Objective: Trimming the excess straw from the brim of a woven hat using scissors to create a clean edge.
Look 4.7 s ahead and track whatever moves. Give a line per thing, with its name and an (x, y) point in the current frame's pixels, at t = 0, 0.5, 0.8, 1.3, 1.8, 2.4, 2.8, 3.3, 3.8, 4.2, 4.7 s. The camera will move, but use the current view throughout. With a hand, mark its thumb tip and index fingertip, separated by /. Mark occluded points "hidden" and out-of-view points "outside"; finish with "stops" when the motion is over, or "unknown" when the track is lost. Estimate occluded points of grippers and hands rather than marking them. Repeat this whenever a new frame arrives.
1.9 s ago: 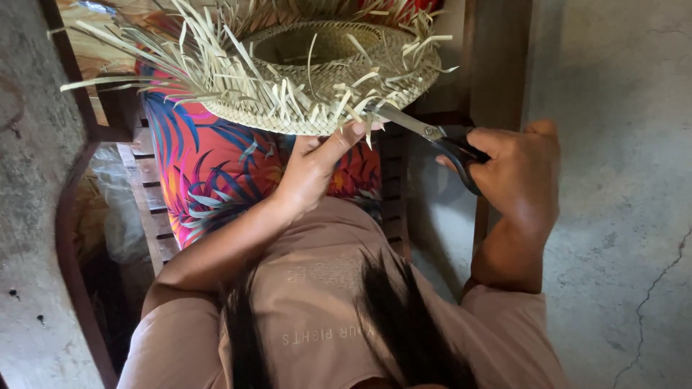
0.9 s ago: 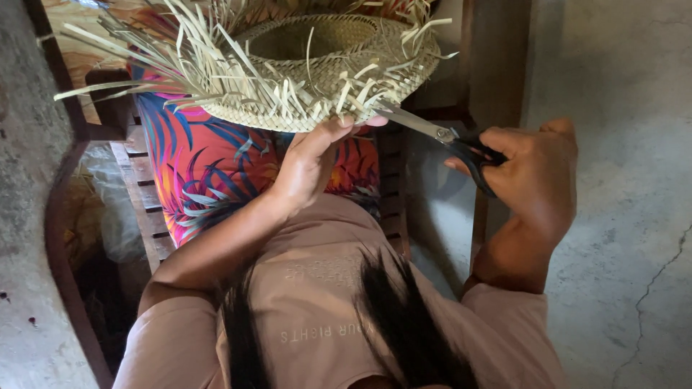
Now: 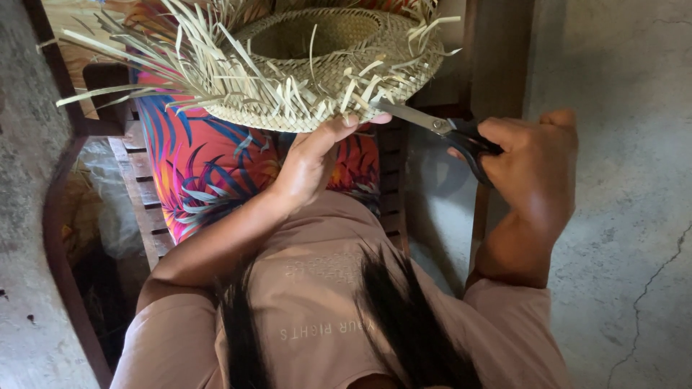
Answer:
black-handled scissors: (447, 129) (453, 134) (448, 132) (444, 127) (462, 127) (451, 126) (450, 128) (447, 128) (470, 129) (457, 137) (458, 139)
left hand: (347, 124)/(376, 123) (349, 123)/(381, 118) (355, 124)/(386, 117) (346, 122)/(348, 165) (350, 120)/(385, 113) (351, 126)/(378, 114) (346, 132)/(359, 132) (351, 126)/(384, 117) (350, 122)/(386, 115) (352, 125)/(378, 119) (358, 122)/(369, 112)
right hand: (444, 149)/(495, 161) (450, 158)/(504, 169) (443, 159)/(498, 167) (441, 138)/(496, 160) (452, 152)/(508, 161) (444, 146)/(497, 158) (447, 151)/(496, 158) (441, 156)/(485, 154) (459, 157)/(516, 162) (449, 160)/(498, 166) (451, 165)/(507, 173)

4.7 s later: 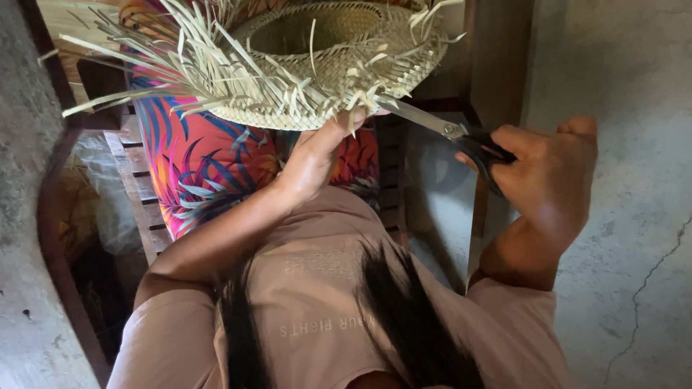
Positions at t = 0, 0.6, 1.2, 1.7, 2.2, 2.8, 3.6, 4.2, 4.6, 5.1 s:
black-handled scissors: (458, 134) (447, 128) (455, 135) (451, 132) (444, 130) (460, 131) (451, 133) (452, 133) (464, 127) (458, 132)
left hand: (358, 117)/(368, 107) (353, 120)/(368, 109) (353, 119)/(380, 113) (359, 124)/(378, 114) (363, 119)/(377, 107) (359, 120)/(387, 111) (357, 126)/(366, 117) (361, 128)/(370, 121) (358, 123)/(369, 109) (343, 125)/(359, 112)
right hand: (451, 161)/(508, 169) (501, 139)/(498, 163) (448, 161)/(492, 161) (448, 149)/(494, 163) (453, 137)/(496, 164) (453, 158)/(512, 168) (442, 151)/(495, 163) (449, 148)/(494, 163) (460, 146)/(518, 164) (449, 161)/(505, 165)

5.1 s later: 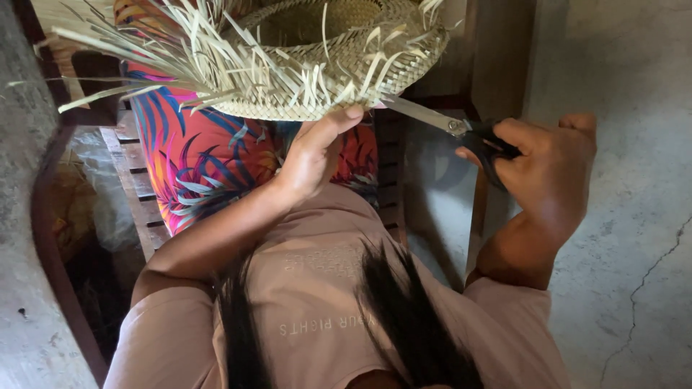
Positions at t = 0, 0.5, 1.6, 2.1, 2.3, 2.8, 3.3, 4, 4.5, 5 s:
black-handled scissors: (462, 129) (459, 137) (463, 133) (457, 126) (454, 124) (453, 119) (462, 127) (458, 126) (455, 120) (452, 117)
left hand: (345, 121)/(361, 108) (355, 119)/(359, 138) (360, 126)/(364, 112) (362, 123)/(366, 112) (361, 121)/(366, 112) (367, 112)/(368, 139) (359, 116)/(363, 104) (367, 118)/(366, 102) (373, 113)/(370, 93) (366, 116)/(367, 105)
right hand: (451, 158)/(509, 162) (451, 167)/(506, 168) (454, 161)/(515, 173) (448, 156)/(514, 165) (447, 151)/(502, 156) (451, 144)/(505, 155) (455, 158)/(508, 157) (448, 154)/(510, 167) (446, 155)/(477, 151) (444, 150)/(477, 146)

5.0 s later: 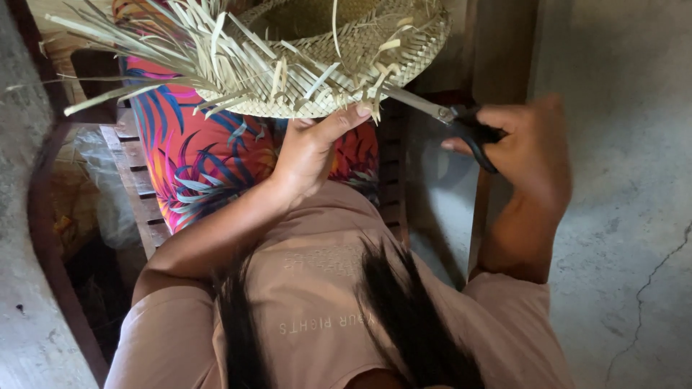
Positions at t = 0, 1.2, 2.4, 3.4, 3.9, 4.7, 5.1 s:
woven straw hat: (322, 51) (320, 53) (317, 17) (324, 13) (325, 4) stops
black-handled scissors: (450, 116) (440, 40) (474, 63) (470, 60) (472, 58) (493, 44) (487, 52)
left hand: (361, 115)/(363, 103) (368, 100)/(378, 91) (353, 73)/(361, 64) (356, 70)/(371, 61) (364, 54)/(380, 51) (365, 49)/(381, 44) (358, 57)/(377, 52)
right hand: (441, 149)/(475, 144) (383, 76)/(394, 64) (475, 82)/(538, 84) (481, 99)/(504, 92) (485, 99)/(502, 95) (503, 92)/(563, 73) (497, 87)/(554, 75)

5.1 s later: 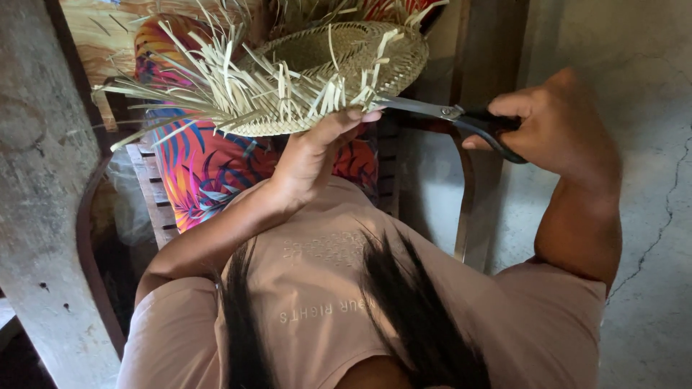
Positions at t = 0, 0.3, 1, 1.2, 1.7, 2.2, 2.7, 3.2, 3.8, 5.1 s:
black-handled scissors: (455, 115) (450, 113) (444, 114) (443, 112) (440, 114) (437, 113) (489, 94) (451, 113) (452, 129) (446, 117)
left hand: (346, 121)/(362, 117) (346, 119)/(364, 115) (348, 125)/(364, 117) (349, 123)/(364, 118) (349, 122)/(362, 120) (348, 125)/(363, 120) (341, 129)/(347, 126) (342, 117)/(358, 111) (344, 113)/(354, 116) (341, 116)/(358, 109)
right hand: (462, 145)/(508, 138) (455, 138)/(496, 136) (449, 140)/(492, 141) (450, 142)/(494, 142) (442, 147)/(489, 141) (438, 145)/(482, 135) (472, 129)/(484, 120) (448, 149)/(510, 140) (452, 169)/(504, 155) (445, 146)/(515, 146)

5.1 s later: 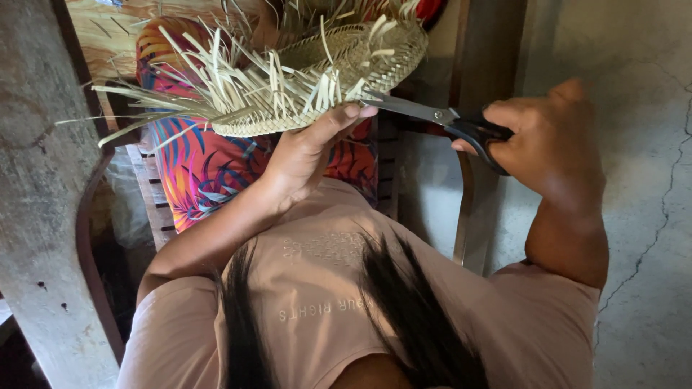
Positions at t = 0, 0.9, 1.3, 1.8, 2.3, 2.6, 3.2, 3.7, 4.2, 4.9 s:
left hand: (345, 114)/(362, 109) (352, 119)/(369, 112) (353, 118)/(365, 112) (355, 117)/(370, 111) (355, 121)/(368, 113) (357, 123)/(369, 116) (355, 124)/(371, 115) (350, 125)/(369, 118) stops
right hand: (447, 146)/(515, 146) (436, 135)/(495, 145) (493, 111)/(505, 147) (503, 124)/(496, 147) (441, 153)/(481, 154) (444, 160)/(494, 157) (440, 160)/(472, 153) (445, 143)/(506, 147) (443, 138)/(496, 144) (441, 147)/(493, 147)

